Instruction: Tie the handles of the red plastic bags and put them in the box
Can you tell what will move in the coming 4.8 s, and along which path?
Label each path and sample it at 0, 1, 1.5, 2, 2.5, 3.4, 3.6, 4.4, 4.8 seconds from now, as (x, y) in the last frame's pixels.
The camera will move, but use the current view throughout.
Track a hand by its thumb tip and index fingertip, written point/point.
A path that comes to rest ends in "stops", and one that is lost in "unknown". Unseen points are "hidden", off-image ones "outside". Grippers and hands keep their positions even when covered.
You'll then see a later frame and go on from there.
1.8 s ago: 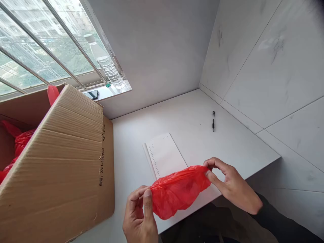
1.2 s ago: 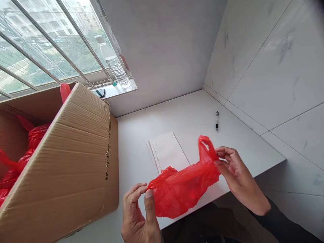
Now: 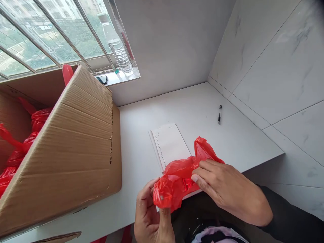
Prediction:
red plastic bag of sweets: (182, 177) (182, 183) (182, 188) (184, 185) (182, 185) (190, 183) (191, 181) (188, 177) (189, 175)
left hand: (167, 192)/(156, 181) (170, 185)/(168, 191) (172, 184)/(174, 191) (172, 183)/(172, 190) (169, 184)/(168, 190) (180, 183)/(179, 186) (182, 182)/(180, 186) (172, 183)/(170, 180) (173, 183)/(171, 181)

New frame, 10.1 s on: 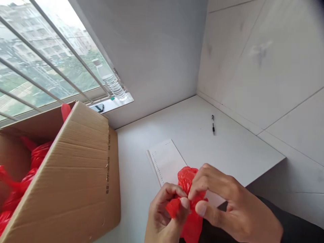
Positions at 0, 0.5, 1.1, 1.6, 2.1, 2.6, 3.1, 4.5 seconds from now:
red plastic bag of sweets: (189, 202) (187, 206) (187, 207) (185, 201) (184, 203) (183, 202) (184, 203) (176, 196)
right hand: (194, 204)/(188, 203) (185, 184)/(174, 182) (183, 190)/(181, 191) (194, 172)/(193, 174) (190, 176)/(190, 180) (198, 167)/(199, 171) (192, 174)/(189, 183) (183, 170)/(179, 173)

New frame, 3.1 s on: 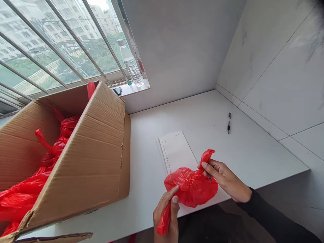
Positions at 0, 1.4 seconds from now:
red plastic bag of sweets: (191, 187) (184, 180)
left hand: (177, 197)/(178, 188) (175, 186)/(178, 181)
right hand: (203, 163)/(198, 171) (194, 158)/(189, 160)

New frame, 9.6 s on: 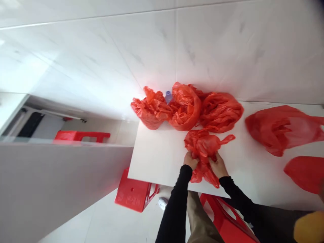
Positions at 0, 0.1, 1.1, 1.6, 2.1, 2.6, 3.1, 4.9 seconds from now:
bunch of red plastic bags: (204, 154) (205, 158) outside outside outside outside outside outside
right hand: (208, 154)/(209, 150) (205, 163)/(206, 158) outside outside outside outside outside outside

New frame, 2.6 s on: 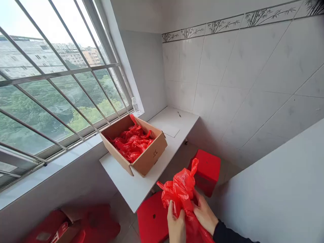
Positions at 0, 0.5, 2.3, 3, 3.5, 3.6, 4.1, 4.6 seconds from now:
bunch of red plastic bags: (182, 194) (175, 150) (165, 115) stops
small knotted red plastic bag: hidden hidden hidden (166, 101) (169, 116) (171, 118) (174, 120) (176, 120)
right hand: (186, 200)/(182, 192) (176, 144)/(175, 143) (167, 108)/(167, 110) (167, 100)/(169, 102) (171, 112)/(170, 116) (173, 114)/(172, 117) (177, 116)/(177, 118) (179, 118)/(178, 119)

